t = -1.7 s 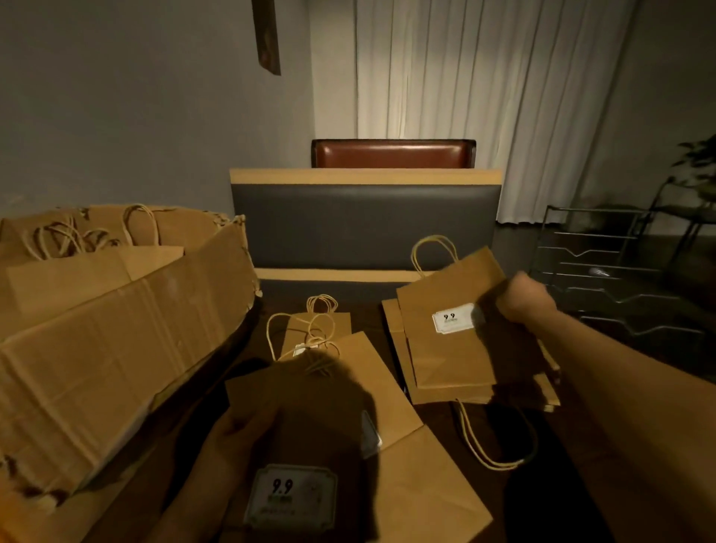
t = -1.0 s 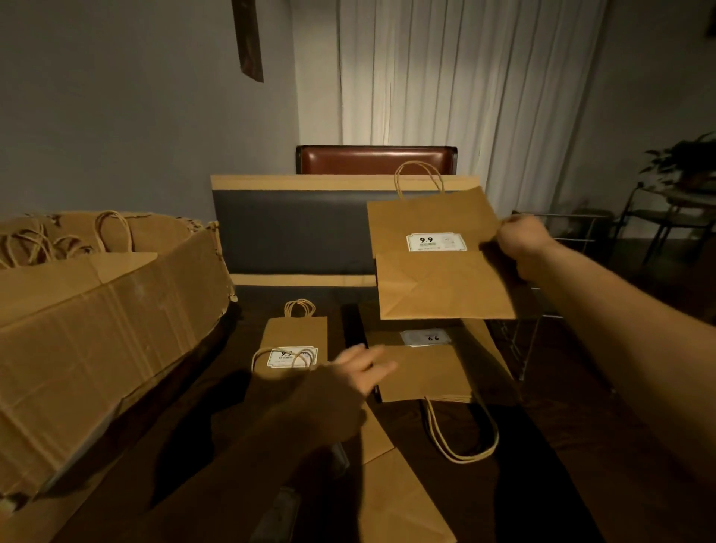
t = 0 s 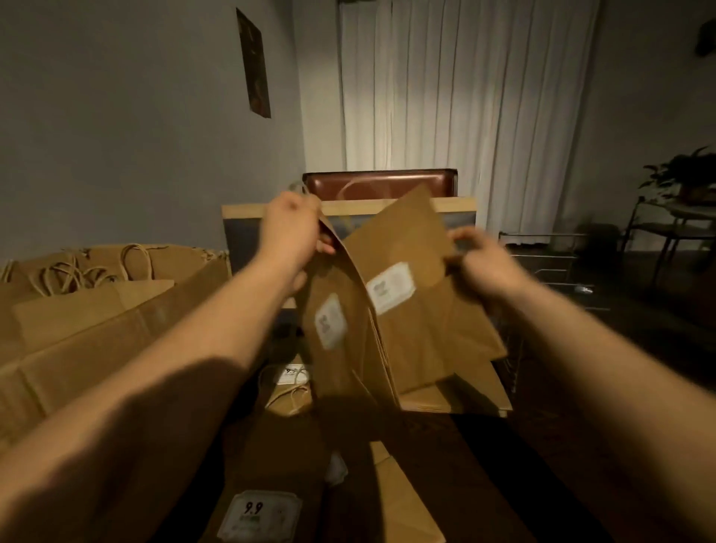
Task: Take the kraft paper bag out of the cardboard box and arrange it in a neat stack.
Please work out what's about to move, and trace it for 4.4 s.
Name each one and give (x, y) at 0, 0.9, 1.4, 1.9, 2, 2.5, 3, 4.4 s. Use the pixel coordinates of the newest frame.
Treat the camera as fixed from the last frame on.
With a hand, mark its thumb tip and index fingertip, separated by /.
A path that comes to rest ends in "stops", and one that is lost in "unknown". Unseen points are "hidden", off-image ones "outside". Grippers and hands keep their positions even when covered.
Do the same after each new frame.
wide kraft paper bag: (345, 330) (430, 362) (426, 369) hidden hidden hidden hidden hidden
wide kraft paper bag: (375, 493) (375, 493) (340, 501) (409, 346) (429, 337) (437, 371) stops
narrow kraft paper bag: (268, 487) (260, 514) (256, 510) (227, 500) (233, 489) (289, 367) (290, 385) (290, 375)
left hand: (315, 202)/(321, 212) (262, 503)/(235, 426) (235, 497)/(211, 455) (182, 477)/(190, 467) (189, 470)/(191, 453) (263, 354)/(272, 350) (280, 385)/(285, 372) (366, 364)/(354, 340)
right hand: (448, 254)/(439, 243) (435, 322)/(440, 302) (335, 452)/(349, 433) (435, 307)/(435, 296) (451, 299)/(453, 293) (310, 375)/(308, 368) (296, 411)/(307, 375) (423, 437)/(410, 381)

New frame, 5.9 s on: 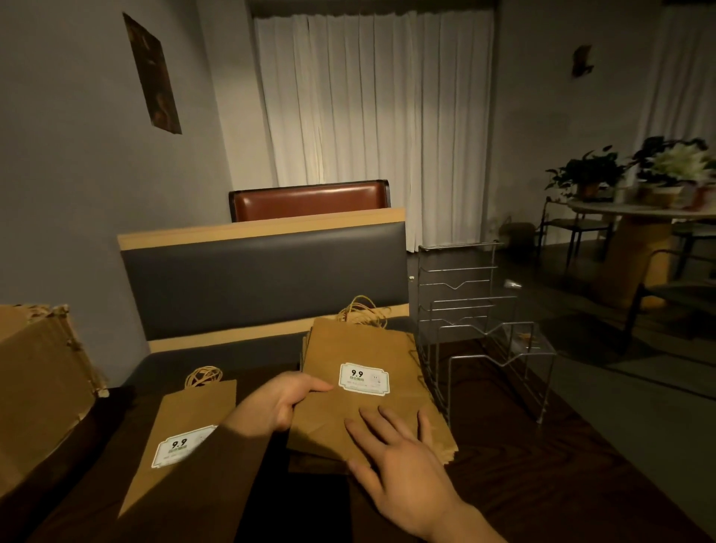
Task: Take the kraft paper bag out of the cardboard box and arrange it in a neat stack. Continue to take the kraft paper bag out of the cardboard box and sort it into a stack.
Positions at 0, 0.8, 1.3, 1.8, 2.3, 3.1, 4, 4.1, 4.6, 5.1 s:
wide kraft paper bag: (367, 390) (320, 489) (332, 424) outside stops
stack of wide kraft bags: (367, 394) (321, 435) (333, 428) outside stops
left hand: (337, 393)/(336, 393) (269, 448)/(256, 428) (303, 440)/(294, 412) (113, 353)/(108, 301) outside outside outside outside outside outside
right hand: (344, 465)/(343, 429) (372, 473)/(379, 437) (395, 417)/(401, 379) (139, 382)/(117, 352) outside outside outside outside outside outside

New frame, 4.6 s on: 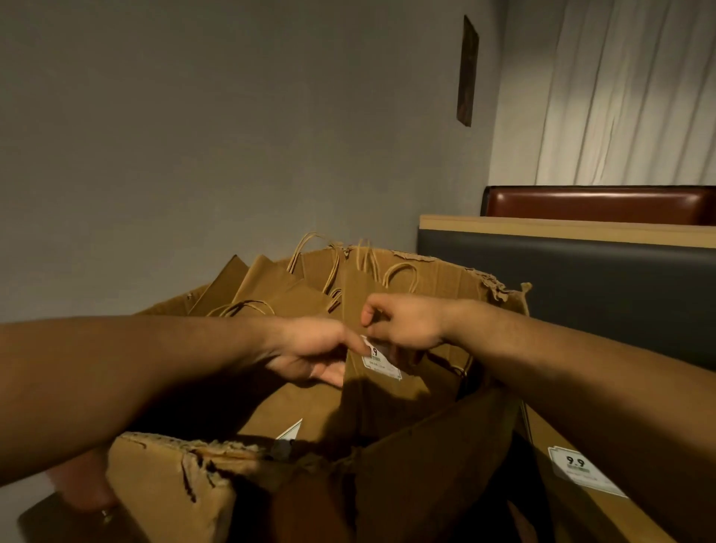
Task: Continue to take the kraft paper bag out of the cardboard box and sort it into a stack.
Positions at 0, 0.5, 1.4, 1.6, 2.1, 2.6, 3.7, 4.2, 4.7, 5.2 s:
bunch of narrow kraft bags: (375, 360) (354, 283) outside outside outside outside outside outside (617, 493) (692, 495)
left hand: (367, 360)/(379, 363) (334, 284)/(344, 267) outside/(711, 445) outside outside outside outside outside (609, 492)/(606, 494) outside/(674, 510)
right hand: (368, 332)/(363, 326) (380, 261)/(397, 262) outside outside outside outside outside outside outside/(679, 526) outside

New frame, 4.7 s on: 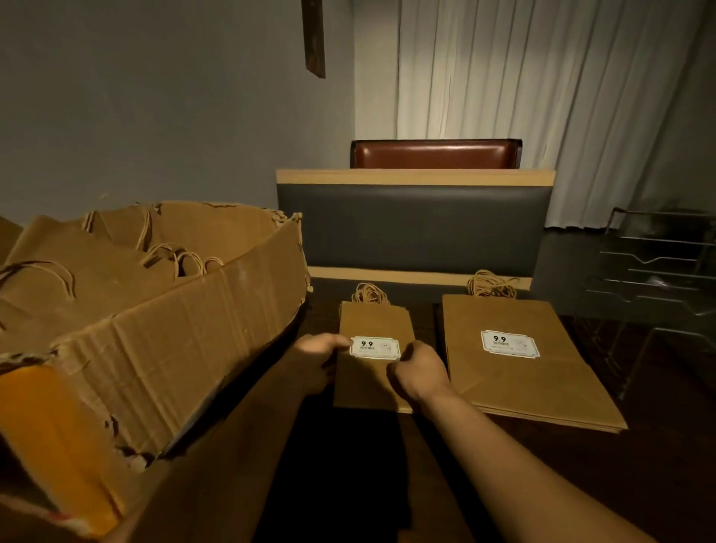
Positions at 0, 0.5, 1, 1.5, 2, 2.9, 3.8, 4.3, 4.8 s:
bunch of narrow kraft bags: (374, 353) (381, 335) (370, 321) (356, 350) stops
wide kraft paper bag: (84, 274) (84, 274) (84, 274) (84, 274) (84, 274) (97, 293) (116, 321) (136, 319) (94, 309)
left hand: (353, 350)/(355, 352) (371, 374)/(354, 340) (386, 367)/(344, 322) (349, 307)/(343, 269) outside/(2, 260) (52, 204)/(63, 222) (50, 256)/(59, 259) (75, 273)/(118, 247) (77, 264)/(85, 271)
right hand: (394, 368)/(397, 359) (394, 379)/(407, 346) (393, 361)/(420, 317) (359, 317)/(351, 286) (107, 246)/(96, 230) (122, 235)/(128, 210) (155, 297)/(151, 293) (154, 301)/(144, 295) (132, 283)/(129, 272)

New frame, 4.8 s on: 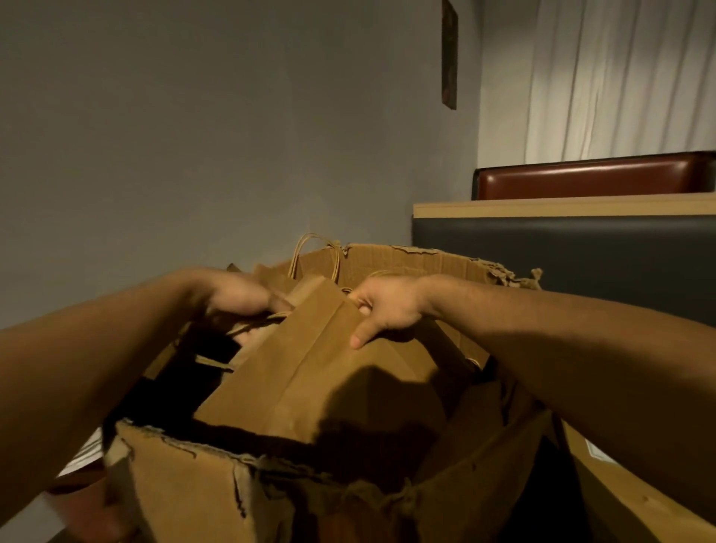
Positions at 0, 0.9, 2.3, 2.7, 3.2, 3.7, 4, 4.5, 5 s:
wide kraft paper bag: (324, 381) (334, 115) outside outside outside outside outside hidden outside
left hand: (299, 321)/(303, 328) (241, 6)/(220, 5) outside outside outside outside outside outside outside
right hand: (349, 346)/(347, 334) (444, 172)/(520, 149) unknown

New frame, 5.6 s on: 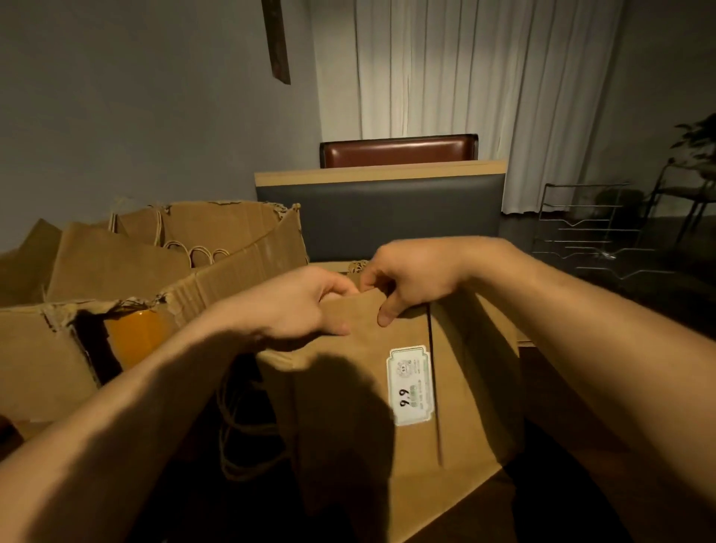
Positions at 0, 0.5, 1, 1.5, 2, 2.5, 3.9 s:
wide kraft paper bag: (375, 397) (406, 310) (480, 261) (493, 300) (493, 300) hidden hidden
wide kraft paper bag: (336, 409) (396, 215) (476, 266) hidden hidden hidden hidden
wide kraft paper bag: (475, 431) (475, 431) (475, 431) (409, 415) (431, 403) (486, 298) (517, 347)
left hand: (359, 326)/(367, 311) (374, 335)/(343, 298) (375, 333)/(377, 310) (322, 375)/(325, 374) (332, 354)/(351, 347) (426, 298)/(414, 292) (468, 364)/(433, 320)
right hand: (375, 323)/(363, 313) (481, 301)/(471, 287) (527, 243)/(530, 223) (445, 339)/(438, 313) (459, 346)/(455, 357) (527, 277)/(526, 276) (532, 339)/(544, 329)

